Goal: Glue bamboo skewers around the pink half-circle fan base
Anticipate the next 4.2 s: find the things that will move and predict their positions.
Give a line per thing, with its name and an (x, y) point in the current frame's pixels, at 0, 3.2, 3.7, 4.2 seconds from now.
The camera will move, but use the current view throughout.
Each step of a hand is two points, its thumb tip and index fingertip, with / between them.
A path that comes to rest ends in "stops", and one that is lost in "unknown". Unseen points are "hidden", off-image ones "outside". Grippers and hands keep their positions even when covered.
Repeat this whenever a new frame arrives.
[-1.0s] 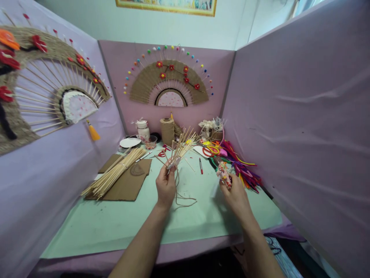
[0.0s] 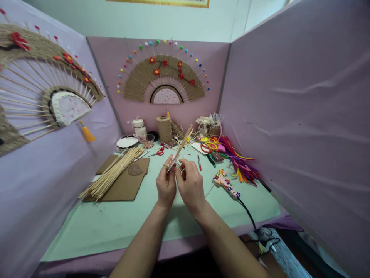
left hand: (173, 167)/(171, 157) (168, 166)/(169, 162) (172, 168)/(177, 163) (165, 168)/(178, 166)
right hand: (179, 168)/(177, 161) (165, 171)/(158, 165) (177, 165)/(170, 162) (177, 168)/(171, 166)

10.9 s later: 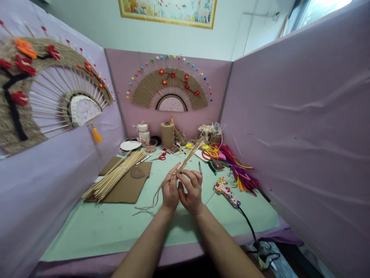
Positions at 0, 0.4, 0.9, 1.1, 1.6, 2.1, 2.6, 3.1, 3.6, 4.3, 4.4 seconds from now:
left hand: (176, 174)/(180, 165) (176, 174)/(180, 166) (172, 172)/(177, 166) (167, 171)/(172, 166) (163, 170)/(167, 167) (168, 166)/(173, 164) (172, 167)/(176, 166) (181, 172)/(179, 163) stops
right hand: (182, 183)/(177, 174) (183, 183)/(177, 175) (183, 183)/(183, 176) (183, 183)/(183, 175) (183, 181)/(186, 171) (181, 180)/(185, 168) (181, 181)/(186, 168) (180, 183)/(183, 172) (181, 183)/(181, 173) (182, 184)/(179, 175) (181, 185)/(178, 176)

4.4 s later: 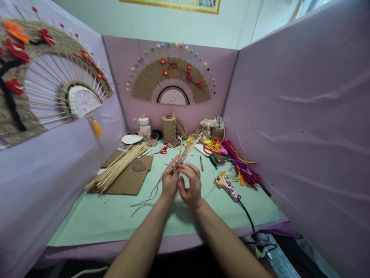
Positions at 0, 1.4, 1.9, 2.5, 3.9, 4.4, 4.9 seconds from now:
pink half-circle fan base with bamboo skewers: (177, 164) (179, 161) (181, 161) (172, 163) (168, 163) stops
length of jute twine: (154, 192) (155, 195) (167, 199) (155, 195) (189, 210) (191, 205) (201, 213)
left hand: (182, 165)/(181, 156) (180, 166)/(179, 156) (189, 171)/(191, 161) (176, 162)/(179, 156) (166, 161)/(172, 154) (167, 161)/(170, 153) (171, 162)/(172, 153)
right hand: (182, 178)/(180, 169) (182, 175)/(188, 163) (192, 164)/(188, 157) (182, 170)/(186, 160) (180, 170)/(182, 167) (186, 169)/(182, 170) (189, 172)/(186, 181)

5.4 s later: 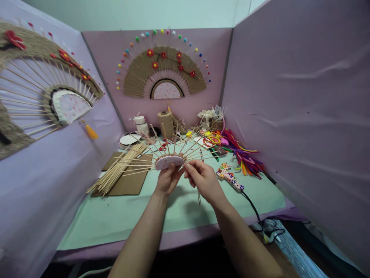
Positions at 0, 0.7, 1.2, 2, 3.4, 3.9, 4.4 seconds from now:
pink half-circle fan base with bamboo skewers: (169, 162) (174, 161) (166, 160) (159, 159) (170, 166) stops
floral-patterned hot glue gun: (229, 177) (229, 177) (229, 177) (226, 173) (198, 177) (201, 177) (202, 177)
length of jute twine: (198, 193) (182, 146) (187, 144) (179, 192) (182, 193) stops
left hand: (175, 162)/(174, 154) (177, 160)/(179, 157) (169, 158)/(169, 154) (159, 157)/(162, 148) (179, 167)/(179, 161) stops
right hand: (185, 163)/(184, 169) (174, 129)/(179, 136) (194, 131)/(194, 139) (223, 177)/(228, 174) (196, 182)/(189, 184) (197, 182)/(191, 185) (197, 181)/(192, 186)

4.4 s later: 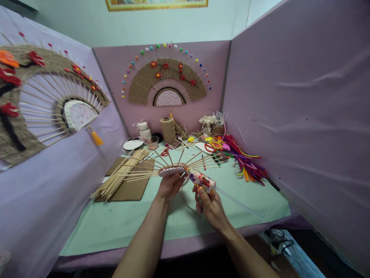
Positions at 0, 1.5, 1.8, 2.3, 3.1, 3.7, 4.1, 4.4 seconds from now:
pink half-circle fan base with bamboo skewers: (172, 171) (171, 169) (170, 168) (170, 169) (165, 166) stops
floral-patterned hot glue gun: (202, 183) (201, 181) (201, 181) (201, 182) (222, 179) (225, 182) stops
length of jute twine: (184, 198) (185, 197) (184, 197) (184, 196) (184, 196) (184, 171) (184, 168) (194, 198)
left hand: (179, 172)/(180, 167) (176, 171)/(176, 167) (175, 170)/(175, 166) (175, 170)/(174, 165) (169, 165)/(167, 161) (172, 167)/(168, 162) (173, 167)/(168, 162) (175, 168)/(170, 163)
right hand: (199, 187)/(193, 191) (199, 185)/(195, 192) (199, 185)/(195, 193) (198, 185)/(195, 194) (223, 184)/(226, 179) (181, 170)/(185, 163) (185, 168)/(183, 171) (185, 167)/(184, 171)

